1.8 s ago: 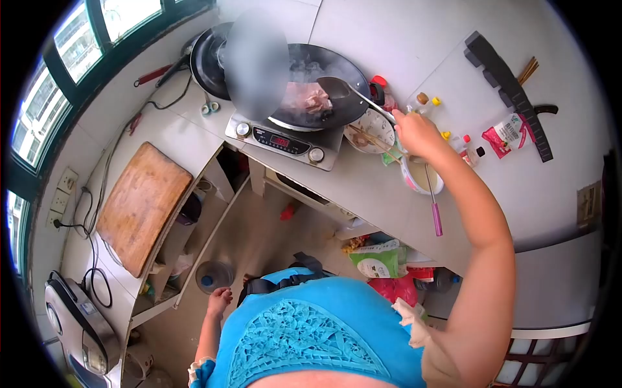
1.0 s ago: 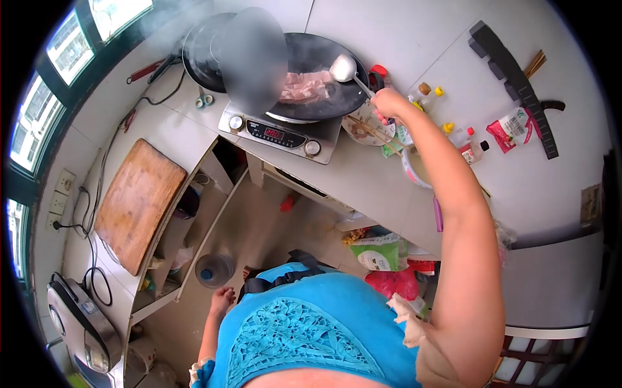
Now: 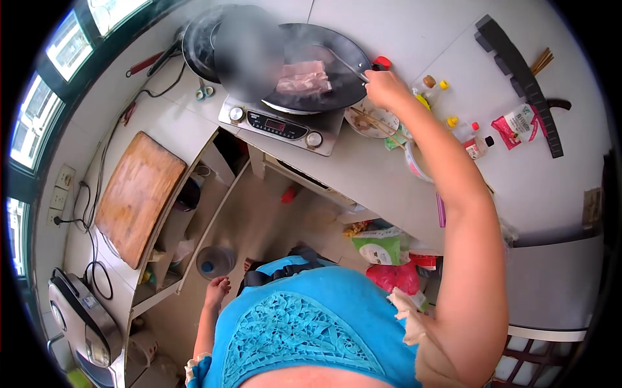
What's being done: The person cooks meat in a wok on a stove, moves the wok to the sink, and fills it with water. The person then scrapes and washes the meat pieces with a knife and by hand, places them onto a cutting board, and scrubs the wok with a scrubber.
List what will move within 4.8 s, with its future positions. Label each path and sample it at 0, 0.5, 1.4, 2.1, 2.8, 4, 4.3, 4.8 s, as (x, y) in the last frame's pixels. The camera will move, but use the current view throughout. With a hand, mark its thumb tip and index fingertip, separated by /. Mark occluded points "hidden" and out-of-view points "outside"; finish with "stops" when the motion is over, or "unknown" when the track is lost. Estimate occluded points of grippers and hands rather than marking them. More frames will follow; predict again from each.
metal spatula: (348, 66) (317, 73) (328, 82) (344, 76) (355, 80) (187, 122) (170, 118) (168, 116)
long narrow strip of pork: (301, 68) (289, 66) (281, 68) (285, 69) (291, 68) stops
left hand: (225, 279)/(228, 278) (225, 279)/(228, 277) (227, 282)/(230, 281) (224, 282)/(227, 280) (223, 280)/(226, 279) (216, 325)/(218, 324) (223, 337)/(225, 336) (190, 306)/(193, 304)
right hand: (369, 86)/(371, 82) (354, 98)/(347, 85) (366, 111)/(355, 96) (382, 103)/(376, 88) (399, 104)/(389, 90) (183, 148)/(185, 149) (181, 148)/(182, 140) (306, 140)/(320, 137)

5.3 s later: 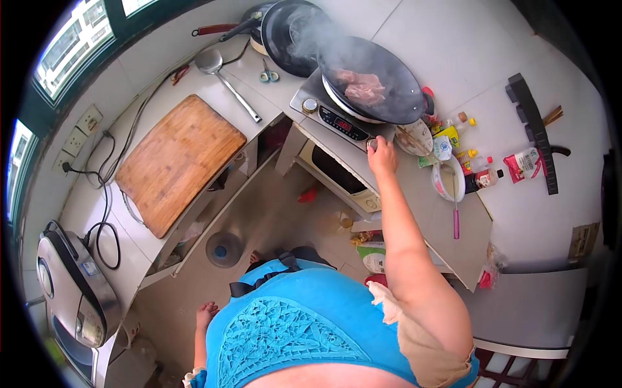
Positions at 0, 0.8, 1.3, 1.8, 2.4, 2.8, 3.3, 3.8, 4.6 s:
left hand: (211, 303)/(213, 302) (215, 294)/(217, 293) (251, 298)/(251, 298) (252, 307)/(252, 310) (241, 303)/(243, 302) (278, 344)/(279, 343) (220, 337)/(221, 331) (204, 387)/(201, 382) (93, 379)/(91, 377)
right hand: (369, 148)/(378, 138) (378, 156)/(384, 142) (558, 142)/(559, 145) unknown

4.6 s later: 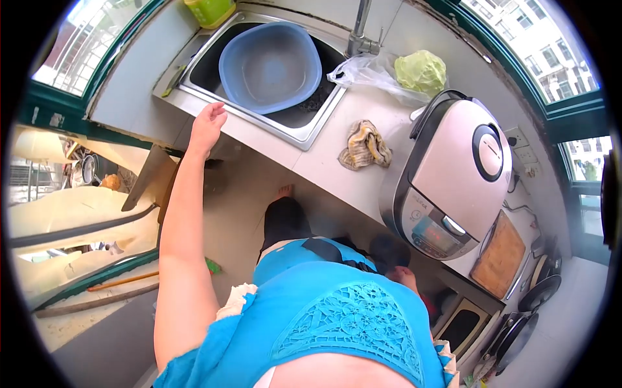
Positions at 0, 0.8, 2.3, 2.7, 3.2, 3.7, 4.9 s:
blue plastic basin: (270, 68) (260, 44) (252, 62) (266, 81) (269, 82) (271, 75) (271, 75)
left hand: (225, 115)/(222, 105) (204, 25)/(209, 9) (222, 23)/(219, 26) (253, 50)/(251, 33) (262, 109)/(268, 87) (298, 116)/(300, 115) (408, 292)/(406, 294)
right hand: (397, 269)/(394, 266) (352, 252)/(349, 249) (336, 260)/(334, 257) (331, 267)/(330, 264) (331, 275)/(331, 272) (336, 292)/(338, 287) (384, 365)/(378, 366)

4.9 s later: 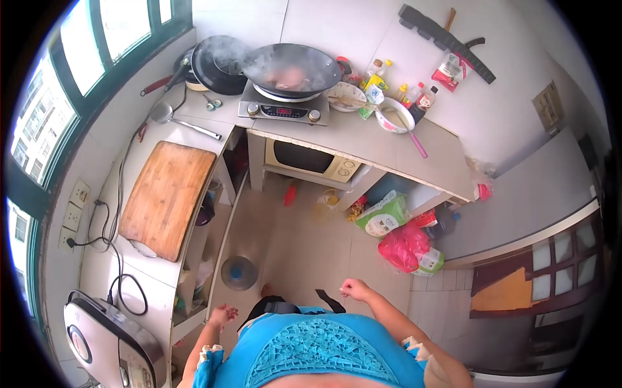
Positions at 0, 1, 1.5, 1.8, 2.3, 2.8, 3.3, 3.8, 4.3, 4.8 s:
left hand: (232, 307)/(233, 308) (282, 310)/(284, 312) (292, 343)/(291, 344) (303, 384)/(302, 385) (309, 386)/(309, 386) (297, 387)/(298, 386) (299, 384)/(300, 383) outside outside outside/(311, 387)
right hand: (339, 288)/(343, 292) (321, 130)/(319, 109) (345, 243)/(343, 242) (355, 258)/(353, 256) (318, 285)/(313, 282) (348, 272)/(346, 270) (359, 278)/(356, 276) (364, 272)/(359, 271) (368, 275)/(364, 274) (363, 276)/(359, 273)

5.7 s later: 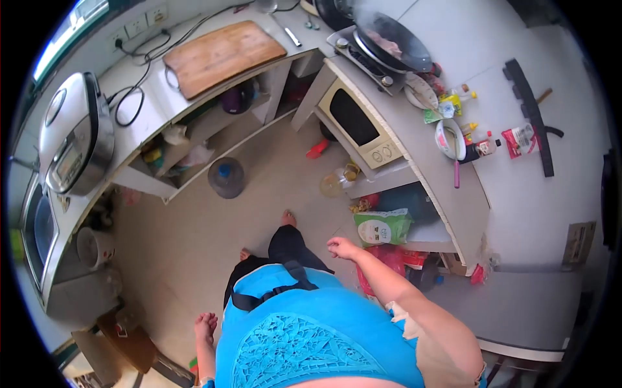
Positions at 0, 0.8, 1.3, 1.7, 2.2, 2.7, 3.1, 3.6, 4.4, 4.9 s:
black two-handled wok: (393, 42) (393, 42) (393, 42) (393, 42) (391, 44) (383, 46) (316, 52) (197, 300) (99, 319) (39, 272)
long narrow strip of pork: (385, 42) (385, 42) (385, 42) (385, 42) (385, 42) (383, 35) (341, 36) (201, 318) (104, 332) (42, 285)
thick piece of pork: (389, 49) (389, 49) (389, 49) (389, 49) (389, 49) (386, 49) (347, 55) (221, 305) (103, 315) (44, 271)
left hand: (207, 313)/(208, 314) (223, 247)/(223, 247) (254, 201)/(253, 203) (291, 110)/(291, 111) (341, 8)/(336, 8) (329, 5)/(331, 8) (239, 36)/(248, 36) outside outside/(145, 382) (61, 346)/(61, 342)
right hand: (328, 248)/(327, 245) (352, 179)/(349, 178) (363, 171)/(360, 170) (431, 114)/(428, 111) (439, 72)/(436, 75) (440, 58)/(435, 61) (416, 31)/(411, 37) (210, 208)/(219, 212) (48, 270)/(52, 267) unknown

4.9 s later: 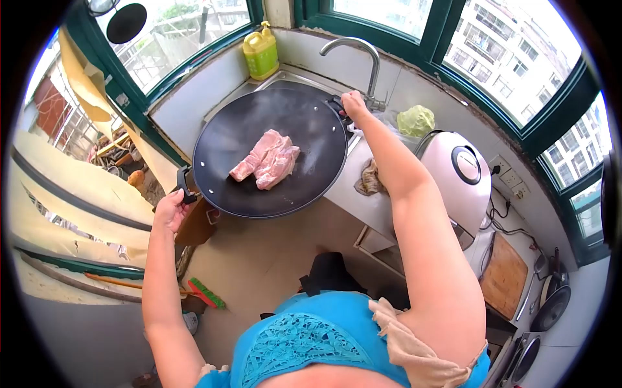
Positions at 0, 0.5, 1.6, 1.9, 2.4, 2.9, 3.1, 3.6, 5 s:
black two-handled wok: (270, 149) (286, 120) (292, 115) stops
long narrow strip of pork: (255, 156) (274, 123) (283, 124) stops
thick piece of pork: (277, 164) (291, 130) (298, 125) stops
chrome faucet lever: (383, 103) (383, 103) (377, 107) (380, 109) (374, 120) stops
left hand: (181, 189)/(187, 189) (220, 137)/(223, 138) (227, 217)/(230, 216) (230, 258)/(232, 258) (233, 330)/(234, 331) (218, 339)/(223, 342) (204, 336)/(212, 322) outside unknown
right hand: (343, 97)/(345, 96) (339, 84)/(335, 90) (380, 105)/(378, 101) (390, 111)/(391, 111) (302, 259)/(292, 247) (316, 319)/(310, 306) (343, 331)/(340, 319) (388, 353)/(387, 343) (344, 361)/(344, 350)

